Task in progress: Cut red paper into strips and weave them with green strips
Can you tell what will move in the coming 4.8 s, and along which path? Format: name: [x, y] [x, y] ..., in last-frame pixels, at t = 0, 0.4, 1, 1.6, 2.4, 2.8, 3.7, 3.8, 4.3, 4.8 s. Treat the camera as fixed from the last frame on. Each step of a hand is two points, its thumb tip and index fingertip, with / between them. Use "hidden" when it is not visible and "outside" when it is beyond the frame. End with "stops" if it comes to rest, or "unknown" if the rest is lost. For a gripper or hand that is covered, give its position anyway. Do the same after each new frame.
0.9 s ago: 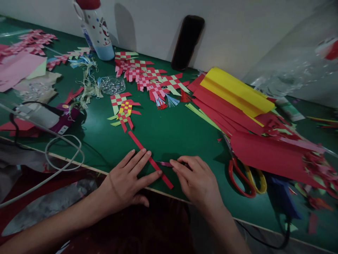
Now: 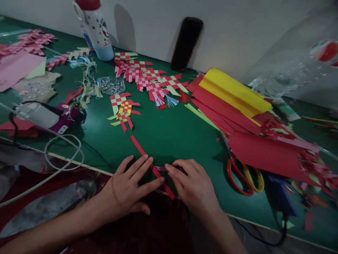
craft knife: [168, 169] [168, 171] [167, 168] [165, 165] [165, 169] [164, 167] [162, 162] [161, 161] [163, 167] [163, 165]
red paper strip: [153, 167] [153, 168] [153, 168] [154, 170] [155, 174] [155, 174] [154, 174] [154, 174] [157, 178] [157, 180]
right hand: [174, 171]/[166, 165] [173, 173]/[166, 167] [172, 170]/[164, 164] [173, 166]/[165, 161] [171, 171]/[164, 165] [169, 170]/[162, 164] [167, 164]/[160, 158] [168, 163]/[161, 157] [169, 169]/[161, 163] [168, 166]/[160, 160]

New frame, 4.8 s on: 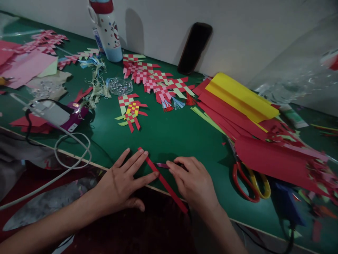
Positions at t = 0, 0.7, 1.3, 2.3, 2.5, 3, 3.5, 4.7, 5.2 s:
craft knife: [168, 167] [164, 163] [165, 162] [162, 159] [164, 158] [162, 156] [162, 155] [163, 154] [174, 141]
left hand: [146, 208]/[158, 173] [145, 209]/[158, 173] [142, 199]/[153, 162] [142, 203]/[152, 163] [143, 202]/[152, 164] [142, 202]/[152, 163] [142, 200]/[152, 163] [142, 198]/[151, 164] [141, 203]/[151, 164]
right hand: [174, 168]/[166, 162] [169, 165]/[162, 159] [169, 164]/[162, 158] [163, 160]/[157, 154] [165, 158]/[158, 153] [162, 155]/[156, 150] [162, 154]/[156, 150] [161, 152]/[156, 148] [175, 147]/[172, 140]

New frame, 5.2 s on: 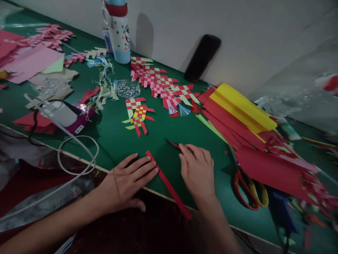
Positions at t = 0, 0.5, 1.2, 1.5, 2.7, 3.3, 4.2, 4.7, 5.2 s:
craft knife: [177, 147] [181, 151] [181, 151] [182, 150] [228, 124] stops
red paper strip: [168, 186] [172, 185] hidden hidden [196, 162] [192, 124] [180, 122] [189, 124] [184, 119]
red paper strip: hidden hidden hidden hidden hidden hidden [188, 125] [192, 144] [212, 141]
red paper strip: hidden hidden hidden hidden hidden hidden hidden [199, 137] [210, 140]
light green paper strip: hidden hidden hidden hidden [215, 161] [203, 129] [193, 115] [200, 125] [188, 131]
light green paper strip: hidden hidden hidden hidden hidden hidden [204, 110] [211, 128] [205, 133]
light green paper strip: hidden hidden hidden hidden hidden [195, 149] [225, 118] [261, 139] [261, 139]
left hand: [148, 210]/[159, 171] [165, 209]/[170, 174] [181, 153]/[188, 146] [181, 151]/[181, 151] [202, 162]/[197, 147] [185, 131]/[180, 135] [190, 128]/[184, 123] [197, 129]/[188, 132] [190, 129]/[186, 126]
right hand: [183, 154]/[179, 147] [180, 204]/[175, 192] [258, 152]/[246, 145] [227, 133]/[226, 130] [265, 157]/[253, 147] [214, 149]/[215, 137] [216, 127]/[216, 120] [202, 128]/[197, 131] [216, 128]/[214, 131]

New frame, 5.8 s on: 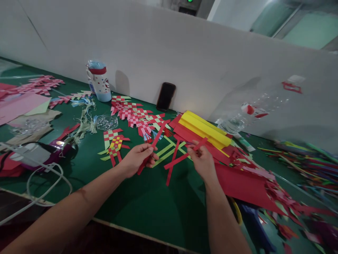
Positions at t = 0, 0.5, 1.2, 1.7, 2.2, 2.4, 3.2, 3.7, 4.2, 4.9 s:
red paper strip: [153, 146] [164, 167] [166, 164] [168, 163] [171, 160] [170, 160] [170, 160] [171, 159] [172, 159] [174, 158]
red paper strip: [184, 157] [180, 147] stops
left hand: [156, 147]/[156, 151] [170, 167]/[168, 168] [171, 171]/[168, 170] [169, 167]/[167, 161] [169, 171]/[169, 172] [169, 172]/[170, 172] [168, 174]/[169, 174] [165, 173]/[165, 167] [166, 174]/[164, 164] [168, 164]/[162, 165]
right hand: [190, 147]/[194, 142] [172, 156]/[168, 153] [174, 158]/[169, 145] [168, 158]/[168, 161] [168, 159]/[169, 163] [167, 160]/[169, 164] [165, 162]/[167, 163] [166, 162]/[166, 162] [169, 158]/[171, 160] [170, 158]/[170, 160]

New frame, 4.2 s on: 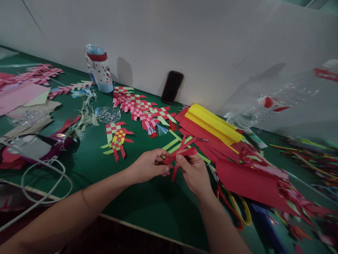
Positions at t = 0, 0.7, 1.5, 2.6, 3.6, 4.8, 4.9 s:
left hand: [172, 171]/[171, 160] [176, 161]/[168, 161] [173, 160]/[167, 160] [174, 160]/[168, 162] [171, 164]/[165, 167] [176, 163]/[169, 165] [177, 165]/[170, 164]
right hand: [177, 155]/[178, 156] [177, 154]/[177, 156] [187, 150]/[185, 153] [174, 158]/[174, 157] [183, 165]/[182, 149] [176, 155]/[175, 157] [178, 154]/[177, 157]

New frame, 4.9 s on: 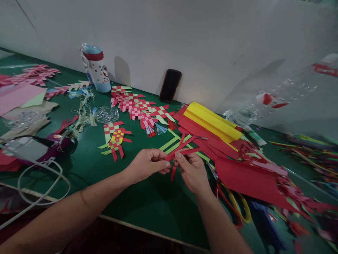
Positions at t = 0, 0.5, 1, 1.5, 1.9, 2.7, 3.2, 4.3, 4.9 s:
red paper strip: [182, 153] [183, 153] [184, 155] [184, 155] [184, 155] [184, 156] [176, 151] [153, 141] [151, 145]
left hand: [175, 164]/[169, 163] [173, 160]/[167, 161] [173, 160]/[168, 160] [172, 161]/[167, 160] [172, 159]/[168, 159] [170, 156]/[166, 160] [167, 152]/[164, 157] [148, 141]/[146, 143] [145, 144]/[142, 141]
right hand: [176, 152]/[175, 156] [176, 153]/[175, 154] [172, 155]/[171, 156] [172, 155]/[170, 156] [171, 155]/[170, 156] [172, 155]/[172, 157] [192, 148]/[191, 150] [225, 206]/[214, 190] unknown

